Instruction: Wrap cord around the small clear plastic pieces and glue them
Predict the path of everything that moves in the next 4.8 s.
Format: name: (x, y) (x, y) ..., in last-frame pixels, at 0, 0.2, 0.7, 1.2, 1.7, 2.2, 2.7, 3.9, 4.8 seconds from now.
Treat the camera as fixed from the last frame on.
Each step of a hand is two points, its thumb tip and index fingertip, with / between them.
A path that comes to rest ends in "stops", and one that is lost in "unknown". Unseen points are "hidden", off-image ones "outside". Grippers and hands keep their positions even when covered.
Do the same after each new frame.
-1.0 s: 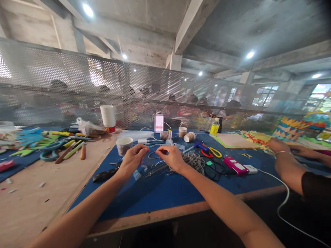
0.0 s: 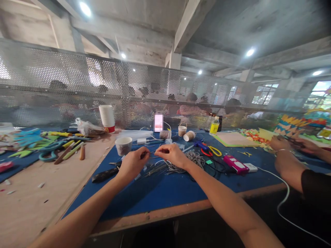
right hand: (156, 154)/(155, 156) (154, 157)/(153, 159) (154, 156)/(153, 155) (158, 150)/(158, 151) (160, 150)/(160, 152) (154, 156)/(153, 156) (155, 154)/(154, 155) (156, 155)/(155, 155) (159, 149)/(159, 150)

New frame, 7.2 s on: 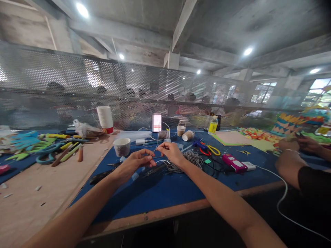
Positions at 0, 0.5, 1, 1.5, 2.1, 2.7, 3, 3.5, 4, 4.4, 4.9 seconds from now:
left hand: (153, 157)/(155, 156) (151, 153)/(151, 155) (149, 150)/(148, 152) (149, 149)/(149, 156) (148, 150)/(147, 153) (148, 149)/(147, 155) (149, 150)/(150, 156) (152, 153)/(153, 157) (154, 155)/(154, 158) stops

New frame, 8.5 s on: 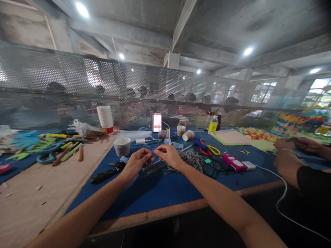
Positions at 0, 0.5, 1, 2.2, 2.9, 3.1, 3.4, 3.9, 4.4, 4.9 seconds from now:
thin gray cord strand: (153, 151) (153, 152) (153, 151) (156, 144) (167, 155) (168, 155) (167, 155) (156, 148) (157, 149) (165, 143)
left hand: (153, 153)/(152, 155) (154, 154)/(153, 156) (153, 153)/(153, 156) (145, 146)/(144, 150) (134, 142)/(134, 145) (129, 140)/(129, 141) (119, 137)/(118, 138) (149, 149)/(148, 151) (147, 149)/(148, 150) (124, 137)/(124, 135)
right hand: (154, 151)/(154, 154) (154, 152)/(154, 154) (154, 151)/(154, 154) (169, 136)/(171, 142) (197, 120)/(197, 129) (201, 120)/(200, 129) (208, 122)/(205, 131) (157, 147)/(159, 151) (161, 144)/(164, 150) (194, 129)/(196, 135)

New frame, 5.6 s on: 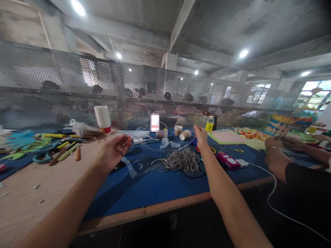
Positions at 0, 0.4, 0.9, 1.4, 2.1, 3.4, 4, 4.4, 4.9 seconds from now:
thin gray cord strand: (163, 141) (152, 145) (158, 147) (149, 148) (154, 158) (148, 156) (150, 151) (156, 145) (149, 150)
left hand: (124, 137)/(124, 135) (146, 148)/(146, 151) (146, 147)/(146, 149) (147, 149)/(147, 152) (154, 162)/(154, 166) (147, 154)/(147, 158) (146, 149)/(144, 153) (143, 146)/(143, 150) (148, 153)/(149, 155)
right hand: (195, 126)/(196, 129) (157, 143)/(153, 138) (165, 140)/(165, 138) (150, 153)/(146, 150) (156, 156)/(154, 157) (151, 159)/(150, 159) (155, 150)/(154, 153) (167, 140)/(168, 142) (150, 152)/(148, 152)

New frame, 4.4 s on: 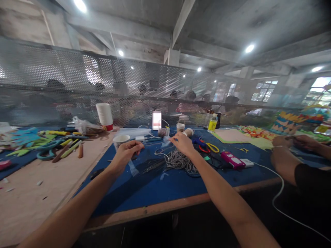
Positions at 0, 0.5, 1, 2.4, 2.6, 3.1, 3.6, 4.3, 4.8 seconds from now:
thin gray cord strand: (157, 143) (150, 149) (150, 150) (151, 159) (149, 153) (148, 150) (158, 146) (149, 150) (151, 147)
left hand: (144, 145)/(144, 148) (150, 151)/(151, 154) (148, 152)/(151, 153) (153, 161)/(151, 165) (149, 153)/(149, 156) (145, 147)/(145, 152) (145, 148)/(143, 152) (147, 147)/(148, 150) (151, 148)/(149, 150)
right hand: (168, 138)/(170, 140) (151, 151)/(150, 151) (152, 151)/(151, 152) (152, 159)/(152, 158) (151, 154)/(150, 154) (152, 151)/(151, 151) (167, 136)/(171, 130) (150, 153)/(148, 153) (153, 148)/(153, 149)

